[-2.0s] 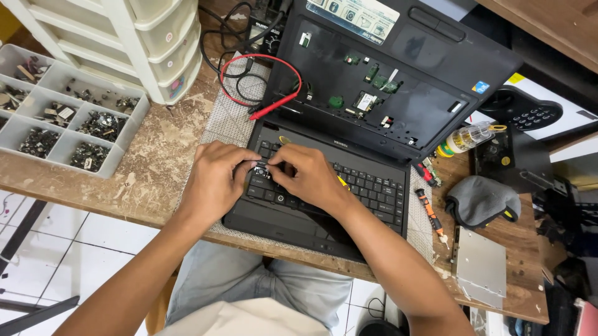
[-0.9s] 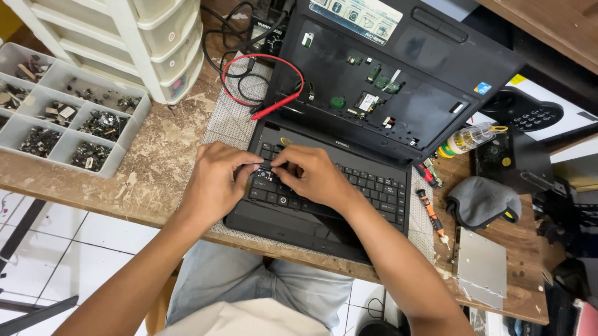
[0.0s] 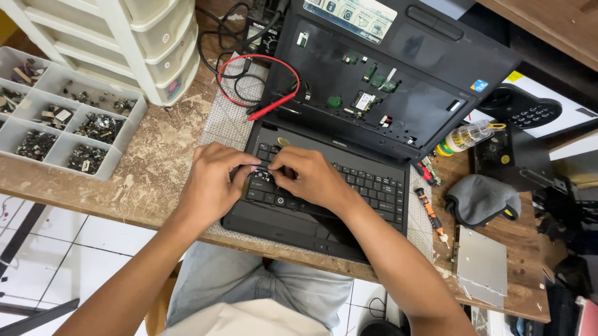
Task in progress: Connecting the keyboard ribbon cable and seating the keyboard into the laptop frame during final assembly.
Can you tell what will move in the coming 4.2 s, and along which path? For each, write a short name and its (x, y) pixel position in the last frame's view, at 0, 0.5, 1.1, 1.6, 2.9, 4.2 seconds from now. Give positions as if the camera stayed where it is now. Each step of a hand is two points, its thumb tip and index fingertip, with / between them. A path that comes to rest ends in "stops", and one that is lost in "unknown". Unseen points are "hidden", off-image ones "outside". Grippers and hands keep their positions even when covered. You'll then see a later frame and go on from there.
left hand: (249, 169)/(256, 166) (249, 168)/(255, 166) (247, 172)/(256, 166) (249, 177)/(255, 163) (249, 171)/(260, 153) (247, 170)/(263, 153)

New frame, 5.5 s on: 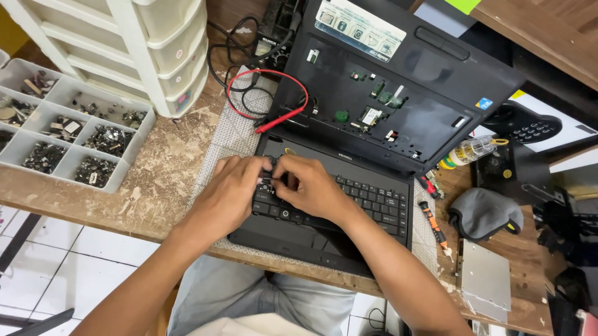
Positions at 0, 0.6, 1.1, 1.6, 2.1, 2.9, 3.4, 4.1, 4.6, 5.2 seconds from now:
left hand: (245, 189)/(267, 165) (255, 179)/(262, 171) (256, 179)/(265, 168) (254, 180)/(267, 160) (241, 190)/(267, 165) (251, 178)/(267, 159) (251, 195)/(246, 171) (254, 193)/(251, 177) (256, 177)/(261, 172) (259, 182)/(265, 167)
right hand: (275, 182)/(276, 179) (274, 179)/(272, 177) (273, 173)/(266, 171) (273, 175)/(269, 173) (274, 179)/(269, 176) (273, 179)/(275, 173) (262, 173)/(256, 174) (263, 169)/(261, 160) (272, 175)/(270, 165) (266, 181)/(269, 183)

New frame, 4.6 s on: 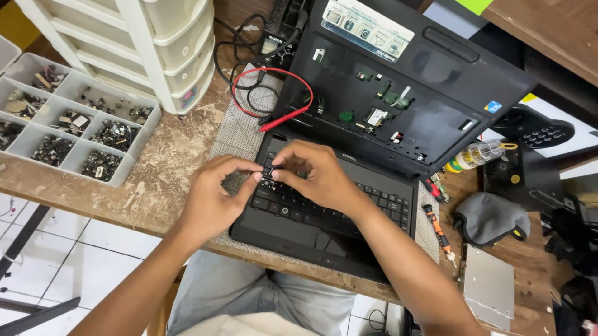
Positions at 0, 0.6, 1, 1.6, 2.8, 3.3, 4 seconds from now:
left hand: (258, 175)/(264, 171) (262, 180)/(268, 166) (261, 180)/(265, 167) (258, 183)/(266, 170) (245, 170)/(257, 156) (247, 171)/(260, 160) (256, 180)/(264, 162)
right hand: (274, 174)/(272, 164) (268, 180)/(272, 181) (273, 179)/(274, 163) (275, 179)/(270, 171) (272, 182)/(265, 166) stops

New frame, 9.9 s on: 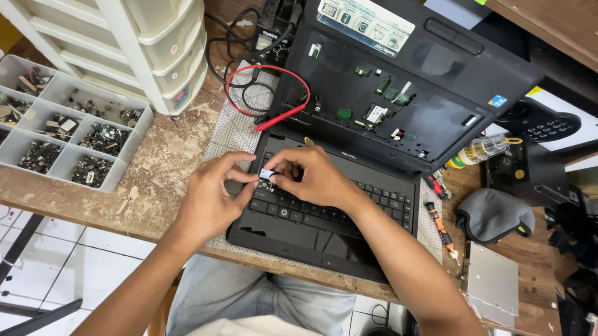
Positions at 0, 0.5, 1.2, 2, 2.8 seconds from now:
left hand: (249, 186)/(256, 160) (249, 184)/(255, 162) (251, 184)/(260, 173) (252, 187)/(259, 183) (250, 202)/(257, 195)
right hand: (272, 179)/(264, 169) (272, 177)/(263, 169) (273, 182)/(271, 176) (272, 188)/(272, 185) (269, 185)/(272, 184)

